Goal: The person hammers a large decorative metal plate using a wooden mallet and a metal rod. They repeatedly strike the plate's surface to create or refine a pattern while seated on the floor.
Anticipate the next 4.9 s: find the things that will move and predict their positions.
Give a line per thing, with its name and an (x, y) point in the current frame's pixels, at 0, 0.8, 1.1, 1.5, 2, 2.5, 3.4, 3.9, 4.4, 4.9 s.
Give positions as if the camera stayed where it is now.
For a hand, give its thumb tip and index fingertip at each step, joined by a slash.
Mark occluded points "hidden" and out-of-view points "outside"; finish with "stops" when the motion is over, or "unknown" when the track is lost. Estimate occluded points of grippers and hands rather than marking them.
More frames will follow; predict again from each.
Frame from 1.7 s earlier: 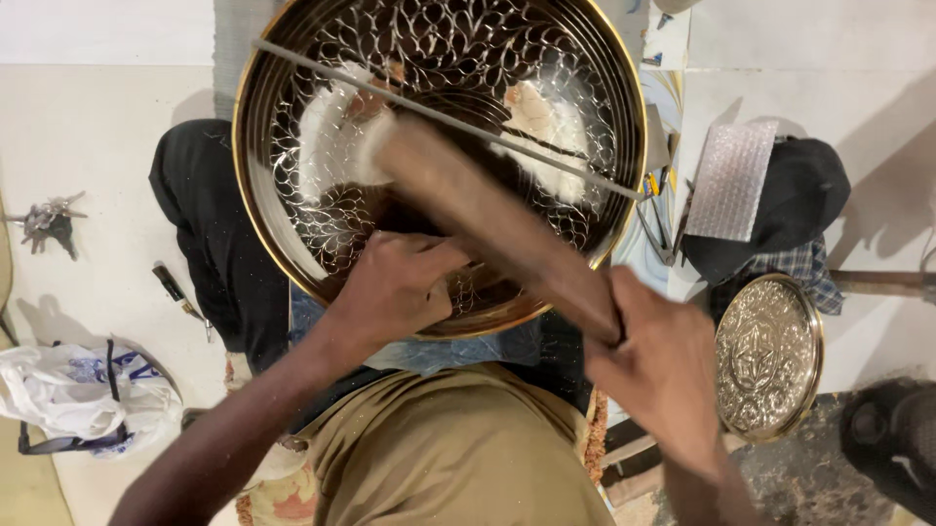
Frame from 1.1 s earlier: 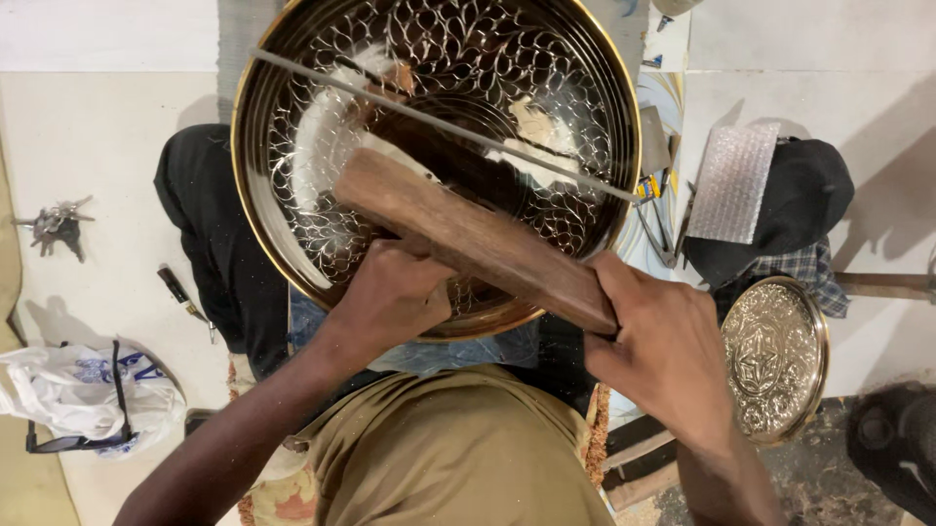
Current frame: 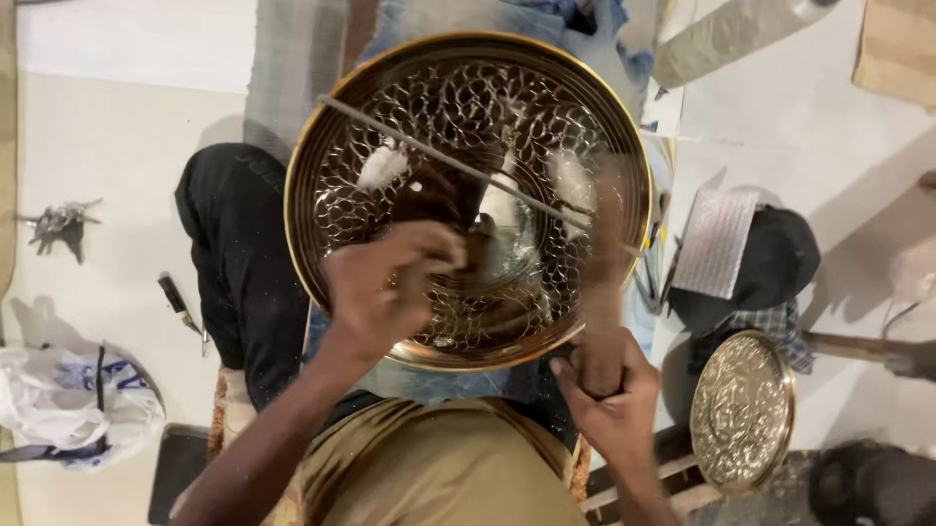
wooden mallet stick: (604, 270) (773, 193) (733, 180) (698, 206) (668, 233) (560, 289) (444, 307) (429, 273) (425, 304) (468, 266)
small metal chisel: (446, 263) (334, 266) (339, 246) (322, 205) (438, 290) (464, 315) (439, 348) (447, 325) (452, 324) (456, 323)
left hand: (429, 260)/(458, 249) (354, 274)/(336, 260) (362, 261)/(347, 237) (349, 227)/(336, 197) (441, 322)/(456, 274) (433, 337)/(469, 290) (439, 379)/(438, 333) (430, 345)/(434, 311) (420, 353)/(435, 325) (429, 357)/(449, 318)
right hand: (564, 363)/(586, 340) (634, 254)/(671, 235) (628, 251)/(651, 232) (598, 283)/(617, 264) (579, 318)/(606, 301) (547, 380)/(565, 345) (596, 358)/(587, 317) (568, 341)/(565, 304) (577, 343)/(576, 303) (573, 346)/(580, 304)

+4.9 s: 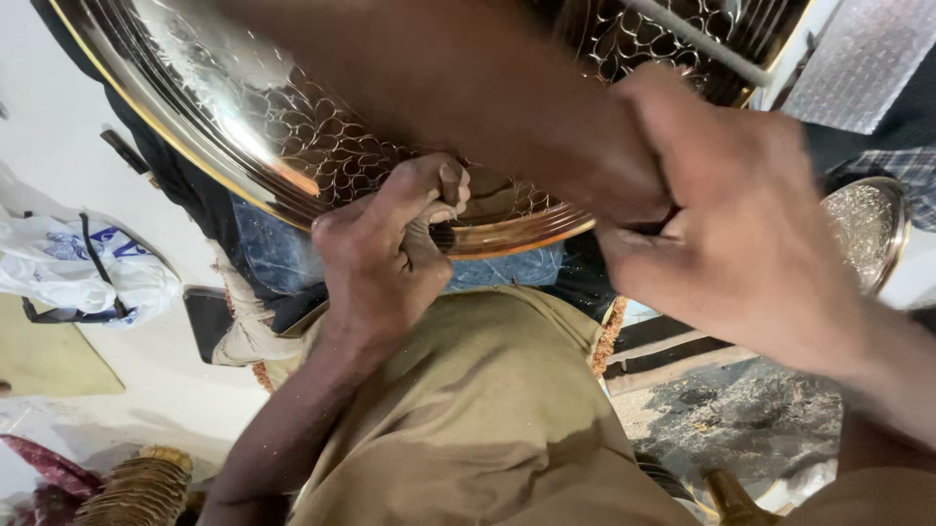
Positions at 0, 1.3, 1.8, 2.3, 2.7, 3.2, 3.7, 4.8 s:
wooden mallet stick: (453, 95) (567, 255) (645, 219) (348, 83) (418, 161) (536, 173) (588, 232) (925, 184)
small metal chisel: (450, 183) hidden (460, 190) (449, 209) hidden hidden hidden (328, 185)
large gold-rimmed metal plate: (431, 29) (431, 29) (431, 29) (431, 29) (431, 29) (431, 29) (431, 29) outside
left hand: (418, 227)/(438, 176) (472, 243)/(545, 260) (474, 197)/(490, 156) (431, 209)/(436, 199) (434, 223)/(448, 198) (471, 240)/(513, 203) (493, 242)/(517, 240) (320, 157)/(349, 149)
right hand: (614, 220)/(634, 154) (569, 331)/(594, 316) (567, 298)/(595, 282) (571, 237)/(576, 160) (645, 222)/(653, 155) (641, 299)/(659, 248) (577, 315)/(601, 303) (652, 204)/(683, 192)

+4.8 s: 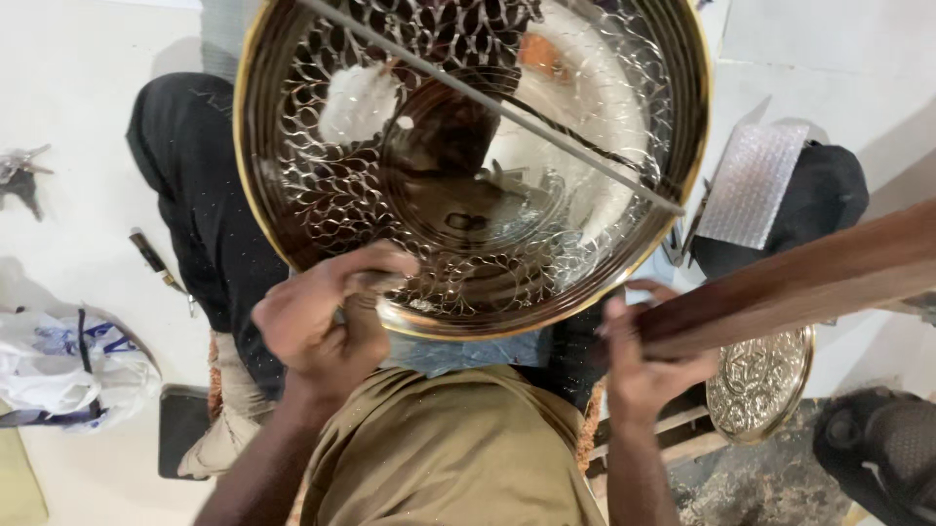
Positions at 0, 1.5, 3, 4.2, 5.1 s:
wooden mallet stick: (797, 285) (510, 230) (580, 282) (442, 258) (607, 300)
small metal chisel: (373, 281) (434, 280) (511, 288) hidden (535, 293)
large gold-rimmed metal plate: (471, 124) (479, 148) stops
left hand: (367, 259)/(395, 254) (424, 300)/(432, 248) (440, 288)/(497, 277) (433, 311)/(448, 274) (478, 258)/(546, 272)
right hand: (615, 301)/(637, 292) (553, 365)/(570, 327) (565, 376)/(588, 355) (605, 340)/(596, 290) (533, 384)/(564, 372)

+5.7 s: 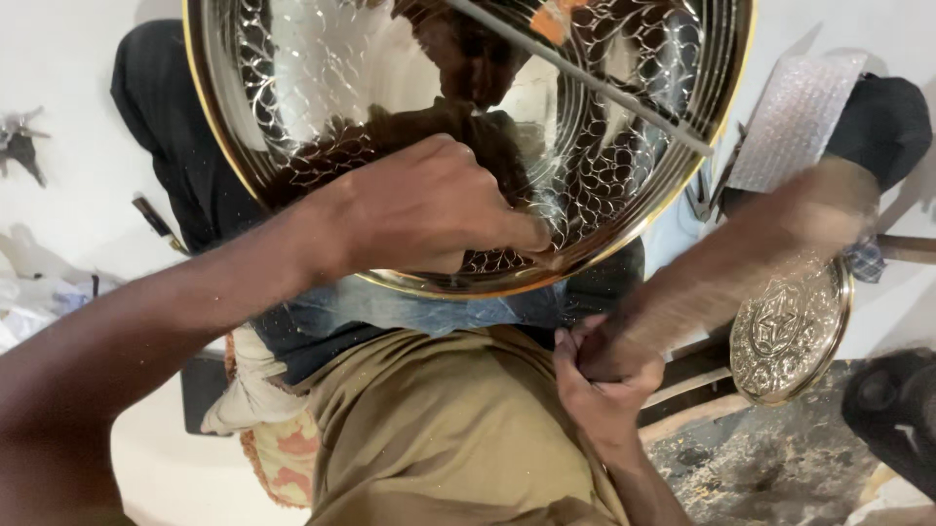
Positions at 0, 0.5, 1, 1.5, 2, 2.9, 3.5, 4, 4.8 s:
wooden mallet stick: (724, 270) (536, 182) (577, 159) (417, 183) (479, 165) (383, 204) (494, 161) (562, 250) (579, 222)
small metal chisel: (541, 248) (517, 233) (492, 216) (462, 222) (429, 228) hidden hidden hidden hidden
left hand: (473, 224)/(529, 234) (445, 238)/(512, 207) (432, 247)/(474, 209) (423, 253)/(441, 216) (417, 243)/(416, 217) (434, 278)/(431, 233) (446, 272)/(481, 216) (483, 265)/(528, 244) (493, 259)/(514, 187)
right hand: (567, 330)/(592, 315) (593, 307)/(615, 278) (611, 292)/(626, 234) (621, 281)/(619, 241) (576, 270)/(574, 211) (584, 261)/(580, 205) (593, 304)/(603, 246) (554, 343)/(581, 330) (532, 303)/(555, 273)

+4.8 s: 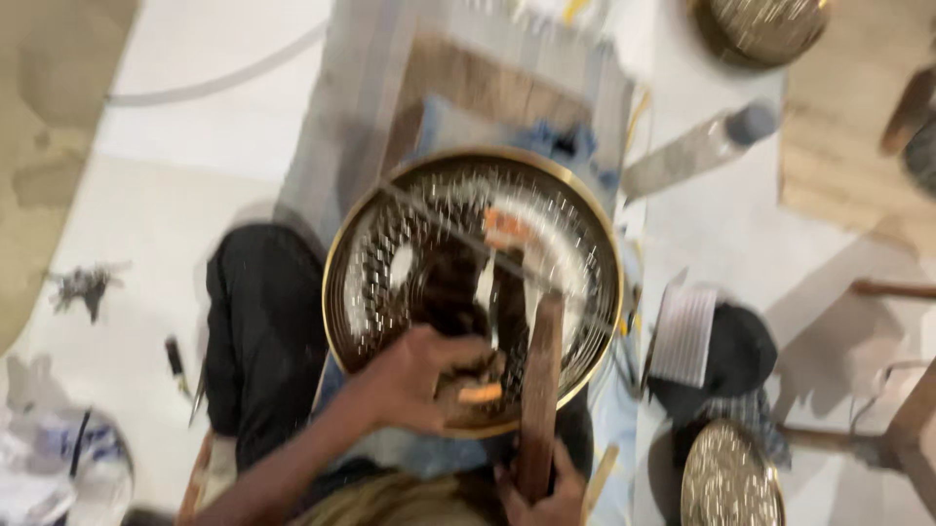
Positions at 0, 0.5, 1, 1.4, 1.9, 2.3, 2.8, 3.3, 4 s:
wooden mallet stick: (540, 394) (556, 345) (542, 358) (542, 358) (536, 365) (571, 387) (561, 362) (507, 321) (455, 323)
small metal chisel: hidden (476, 339) (454, 269) (476, 325) (480, 356) (485, 368) (475, 361) (468, 349) (434, 354)
left hand: (477, 407)/(494, 353) (469, 366)/(495, 338) (470, 296)/(476, 260) (465, 356)/(499, 322) (480, 391)/(497, 359) (466, 389)/(489, 369) (459, 391)/(493, 363) (455, 391)/(477, 342) (434, 381)/(433, 340)
right hand: (500, 469)/(521, 440) (484, 410)/(513, 377) (486, 431)/(514, 401) (496, 431)/(520, 414) (499, 439)/(523, 419) (524, 448)/(543, 432) (531, 441)/(552, 408) (548, 413)/(558, 371) (568, 380)/(560, 339)

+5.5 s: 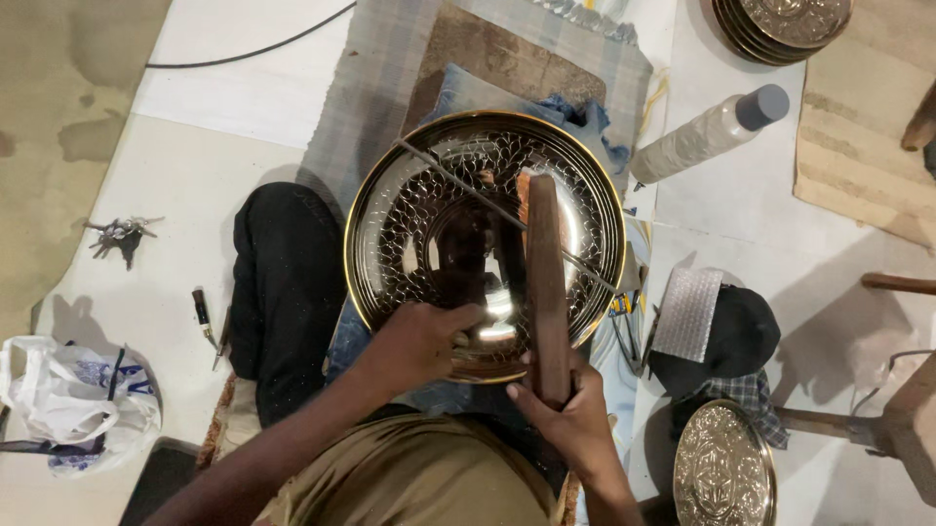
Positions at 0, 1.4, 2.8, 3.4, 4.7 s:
wooden mallet stick: (548, 289) (491, 262) (487, 241) (491, 306) (558, 390)
small metal chisel: (480, 320) (444, 300) (467, 318) hidden (492, 349)
left hand: (452, 353)/(484, 317) (439, 332)/(445, 302) (439, 343)/(465, 318) (453, 344)/(492, 322) (447, 330)/(485, 346)
right hand: (512, 391)/(528, 362) (513, 360)/(521, 326) (540, 352)/(541, 312) (550, 389)/(561, 346) (508, 436)/(531, 421)

